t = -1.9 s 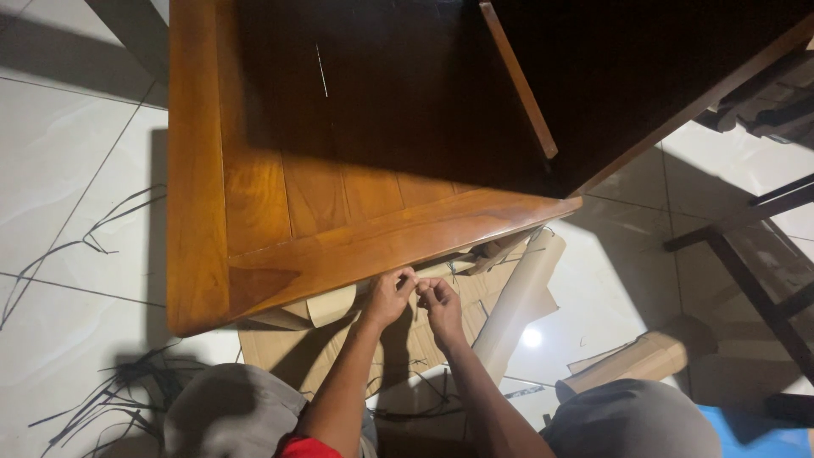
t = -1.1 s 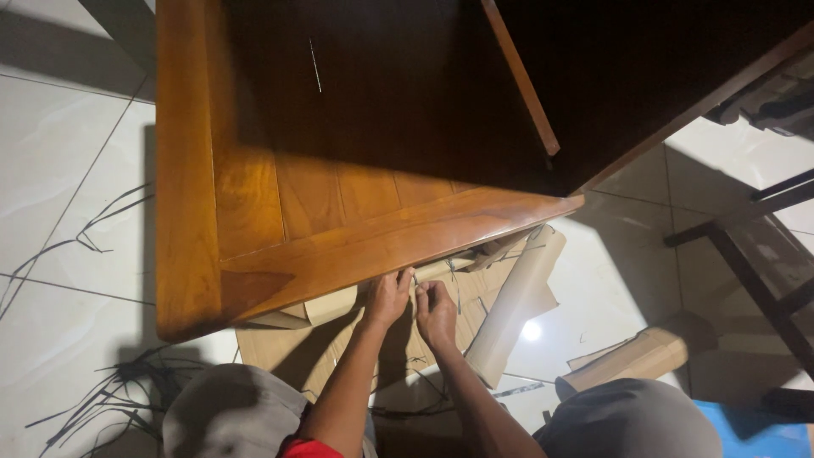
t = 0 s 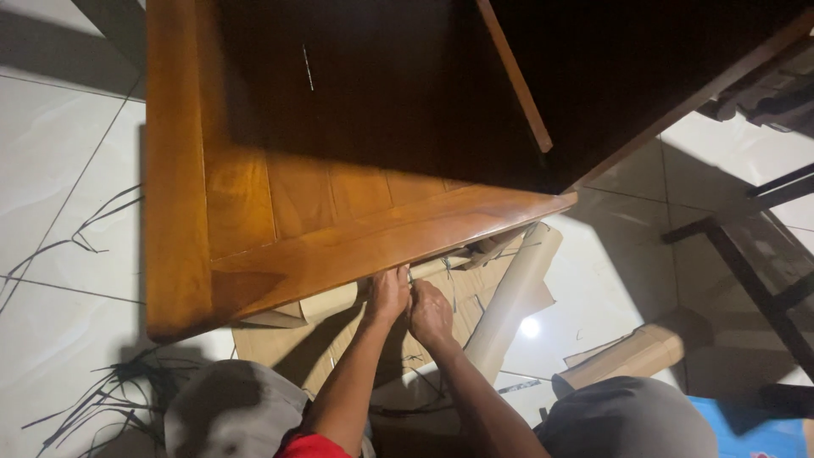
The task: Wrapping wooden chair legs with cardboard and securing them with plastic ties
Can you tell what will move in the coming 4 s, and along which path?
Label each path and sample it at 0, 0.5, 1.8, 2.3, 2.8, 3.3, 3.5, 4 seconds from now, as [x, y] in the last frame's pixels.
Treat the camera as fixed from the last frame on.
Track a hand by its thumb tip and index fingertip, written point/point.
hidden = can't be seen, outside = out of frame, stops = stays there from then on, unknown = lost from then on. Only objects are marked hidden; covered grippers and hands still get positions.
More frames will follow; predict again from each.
black plastic tie: hidden hidden [430, 376] [429, 378] [420, 335] [427, 344] [426, 340] [431, 336]
left hand: [403, 268]/[404, 273] [404, 267]/[405, 272] [408, 344]/[418, 338] [412, 377]/[422, 361] [423, 324]/[421, 312] [426, 321]/[421, 311] [424, 321]/[419, 311] [432, 326]/[429, 316]
right hand: [410, 296]/[415, 298] [410, 297]/[416, 300] [462, 367]/[460, 357] [451, 367]/[449, 358] [457, 354]/[450, 346] [433, 356]/[422, 356] [444, 357]/[431, 359] [437, 365]/[447, 342]

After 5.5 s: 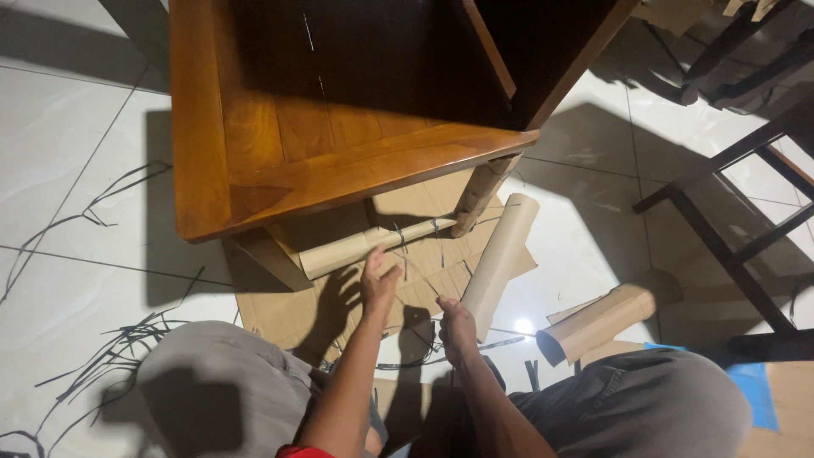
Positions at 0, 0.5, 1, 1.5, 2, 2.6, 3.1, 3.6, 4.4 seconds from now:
black plastic tie: [421, 276] [420, 300] [404, 291] [369, 277] [379, 301] [366, 282] [385, 269] [359, 262] [348, 256]
left hand: [400, 268]/[382, 248] [418, 292]/[419, 293] [404, 290]/[406, 292] [370, 284]/[372, 288] [339, 259]/[339, 238] [335, 254]/[338, 245] [348, 256]/[348, 243] [342, 258]/[343, 246] [342, 242]/[339, 245]
right hand: [439, 300]/[440, 305] [429, 307]/[430, 312] [424, 304]/[428, 294] [378, 293]/[381, 301] [401, 307]/[406, 312] [389, 292]/[386, 300] [397, 279]/[396, 284] [371, 257]/[360, 265] [347, 248]/[343, 261]

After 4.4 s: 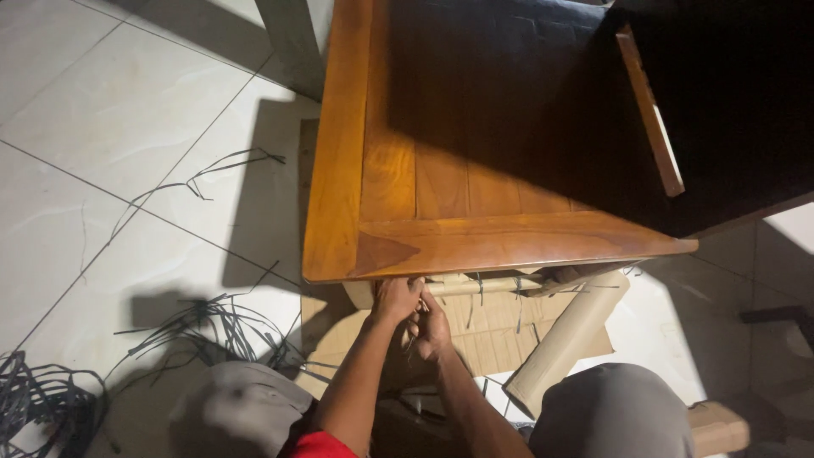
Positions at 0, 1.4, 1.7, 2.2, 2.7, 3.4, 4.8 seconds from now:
black plastic tie: [421, 298] [431, 299] [426, 294] [427, 296] [428, 295] [428, 290] [429, 283]
left hand: [419, 282]/[413, 282] [425, 295]/[427, 297] [426, 296]/[427, 297] [421, 297]/[426, 297] [422, 295]/[425, 293] [427, 295]/[425, 292] [419, 283]/[422, 281]
right hand: [423, 289]/[416, 302] [422, 314]/[422, 312] [429, 303]/[429, 304] [437, 299]/[434, 300] [432, 297]/[445, 301] [434, 295]/[433, 301] [436, 315]/[439, 303]

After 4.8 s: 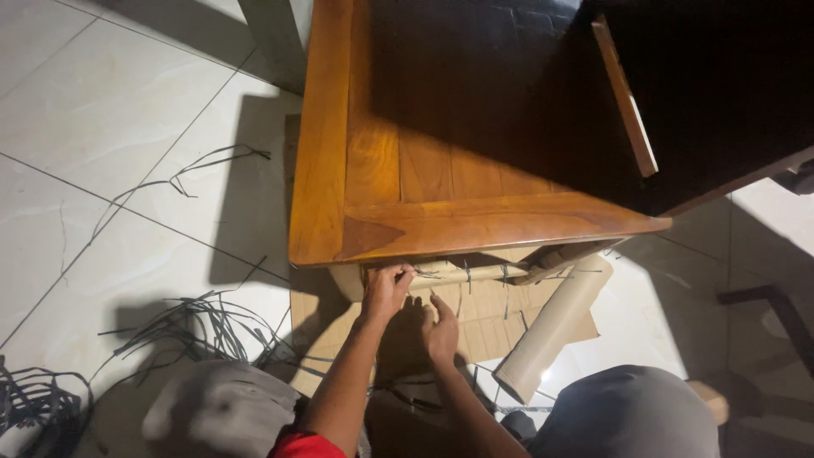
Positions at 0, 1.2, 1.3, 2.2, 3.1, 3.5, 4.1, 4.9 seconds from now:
right hand: [429, 308]/[431, 296] [415, 314]/[417, 321] [411, 310]/[416, 316] [422, 285]/[422, 285] [420, 284]/[421, 286] [428, 284]/[433, 282] [424, 286]/[424, 280] [419, 294]/[413, 291]

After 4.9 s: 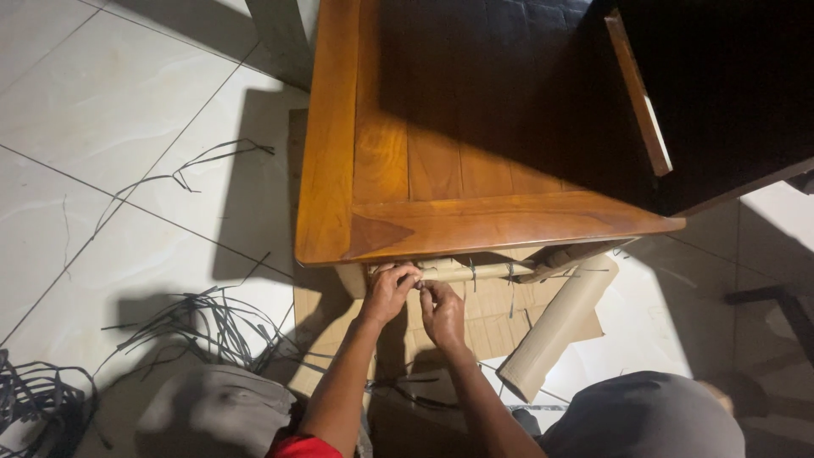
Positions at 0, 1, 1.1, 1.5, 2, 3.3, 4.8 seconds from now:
left hand: [418, 279]/[421, 277] [428, 289]/[426, 280] [426, 286]/[425, 280] [415, 271]/[417, 273] [403, 261]/[411, 272] [405, 262]/[402, 265] [415, 274]/[417, 278]

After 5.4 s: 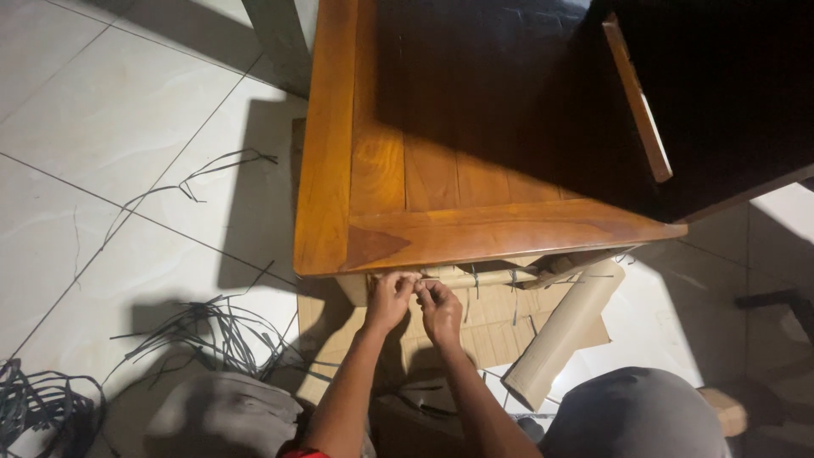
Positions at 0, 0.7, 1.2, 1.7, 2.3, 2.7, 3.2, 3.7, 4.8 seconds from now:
left hand: [412, 280]/[419, 282] [414, 286]/[416, 281] [415, 285]/[417, 283] [412, 288]/[413, 284] [411, 286]/[415, 283] [410, 285]/[412, 282] [413, 287]/[414, 284] [410, 282]/[413, 280] [394, 295]/[404, 280]
right hand: [419, 284]/[416, 289] [421, 283]/[419, 284] [422, 285]/[422, 285] [420, 293]/[421, 290] [420, 290]/[420, 290] [420, 288]/[420, 287] [419, 288]/[419, 289] [424, 290]/[426, 295] [451, 314]/[450, 314]

